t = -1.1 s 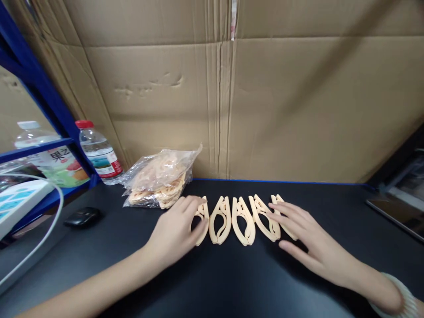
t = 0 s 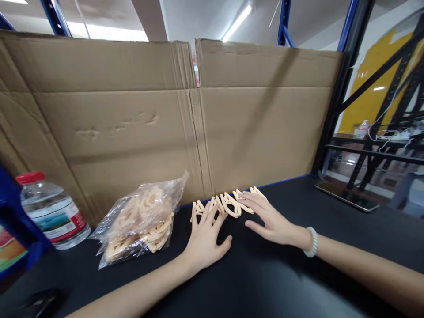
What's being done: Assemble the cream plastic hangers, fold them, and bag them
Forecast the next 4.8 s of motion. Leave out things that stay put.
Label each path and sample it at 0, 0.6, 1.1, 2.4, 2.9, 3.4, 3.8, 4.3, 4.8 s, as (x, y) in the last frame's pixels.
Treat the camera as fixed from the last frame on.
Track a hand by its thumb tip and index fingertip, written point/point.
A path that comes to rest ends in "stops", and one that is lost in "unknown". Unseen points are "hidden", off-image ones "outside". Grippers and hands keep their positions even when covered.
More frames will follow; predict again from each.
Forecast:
cream folding hanger: (197, 213) (207, 210) (207, 211) (206, 220) stops
cream folding hanger: (216, 208) (226, 208) (226, 212) (223, 215) stops
cream folding hanger: (258, 196) (264, 199) (264, 199) (269, 202) (272, 205) (272, 205) (267, 202) (274, 209) (282, 217)
clear plastic bag: (142, 208) (142, 208) (142, 208) (227, 234) (263, 268) (265, 272) (262, 264) (256, 257) (256, 259)
left hand: (228, 238)/(229, 214) (228, 232)/(232, 223) (227, 234)/(232, 229) (258, 284)/(256, 280) (263, 272)/(263, 274) (267, 307)/(261, 285) (266, 303)/(269, 296) (256, 296)/(278, 303) (263, 309)/(281, 309)

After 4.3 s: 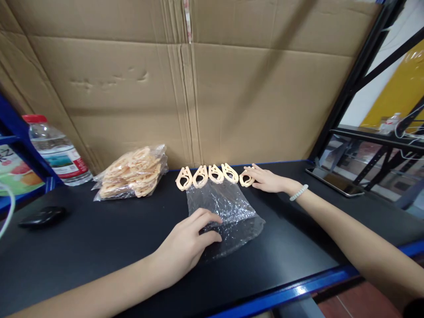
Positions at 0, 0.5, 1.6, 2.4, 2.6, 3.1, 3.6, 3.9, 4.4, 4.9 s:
cream folding hanger: (248, 180) (253, 187) (238, 249) (231, 218) (234, 209) (233, 204) (230, 201) (229, 200) (226, 195) (230, 198)
left hand: (204, 234)/(221, 242) (206, 242)/(221, 245) (213, 246)/(230, 229) (210, 248)/(232, 227) stops

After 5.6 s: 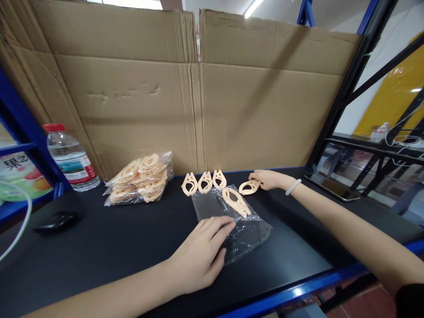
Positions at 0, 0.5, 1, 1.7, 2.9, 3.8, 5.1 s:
cream folding hanger: (250, 186) (255, 188) (254, 177) (262, 228) (214, 214) (215, 210) (210, 207)
right hand: (260, 184)/(251, 183) (269, 189)/(259, 187) (261, 171)/(258, 173) (272, 224)/(264, 227) (230, 247)/(224, 244) (230, 254)/(214, 241) (234, 248)/(218, 230)

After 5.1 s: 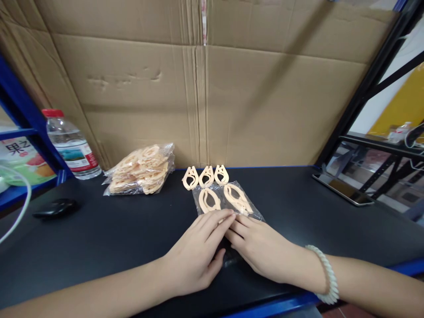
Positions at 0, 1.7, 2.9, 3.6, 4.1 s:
cream folding hanger: (221, 175) (236, 176) (273, 230) (238, 201) (234, 196)
right hand: (233, 247)/(217, 227) (250, 176)/(242, 176) (299, 240)/(297, 247) (240, 230)/(242, 231) (238, 216)/(237, 215)

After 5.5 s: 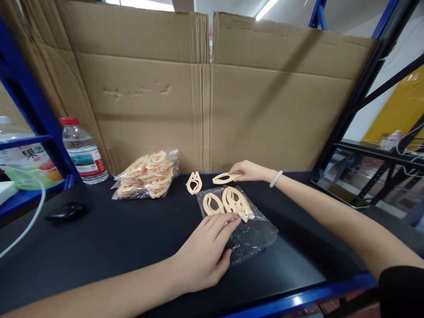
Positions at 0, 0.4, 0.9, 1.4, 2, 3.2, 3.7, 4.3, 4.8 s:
cream folding hanger: (194, 184) (194, 184) (194, 184) (194, 184) (194, 184) (244, 180) (250, 233) (236, 203) (232, 201)
cream folding hanger: (226, 178) (268, 191) (248, 227) (217, 210) (211, 202) (211, 202) (211, 202) (211, 202) (213, 205)
left hand: (226, 250)/(246, 224) (225, 249)/(245, 224) (225, 245)/(242, 217) (223, 248)/(241, 217) (224, 246)/(239, 218) (224, 249)/(238, 234) (222, 243)/(240, 217) (220, 237)/(238, 218) (205, 242)/(212, 232)
right hand: (235, 179)/(232, 179) (276, 188)/(271, 185) (255, 253)/(243, 243) (230, 246)/(226, 244) (238, 213)/(239, 221) (257, 176)/(254, 176) (269, 266)/(257, 266) (246, 220)/(243, 222) (262, 225)/(255, 213)

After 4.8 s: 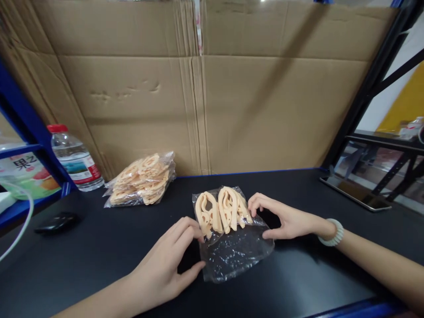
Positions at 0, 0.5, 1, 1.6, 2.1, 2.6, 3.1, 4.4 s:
cream folding hanger: (229, 208) (228, 212) (228, 213) (248, 200) hidden hidden hidden hidden
cream folding hanger: (208, 214) (208, 217) (207, 214) (229, 204) hidden hidden hidden hidden
cream folding hanger: (233, 207) (233, 211) (233, 210) (251, 198) hidden hidden hidden hidden
clear plastic bag: (231, 232) (225, 217) (224, 215) (242, 204) (275, 185) (278, 182) (279, 190) (288, 182)
left hand: (198, 258)/(204, 247) (194, 239)/(193, 245) (194, 232)/(197, 239) (226, 253)/(237, 223) (308, 210)/(298, 197) (270, 178)/(268, 172) (274, 171)/(271, 161) (294, 192)/(289, 180)
right hand: (263, 236)/(255, 222) (252, 214)/(257, 221) (250, 216)/(253, 216) (277, 201)/(270, 207) (290, 166)/(290, 161) (277, 188)/(284, 176) (284, 174)/(282, 166) unknown

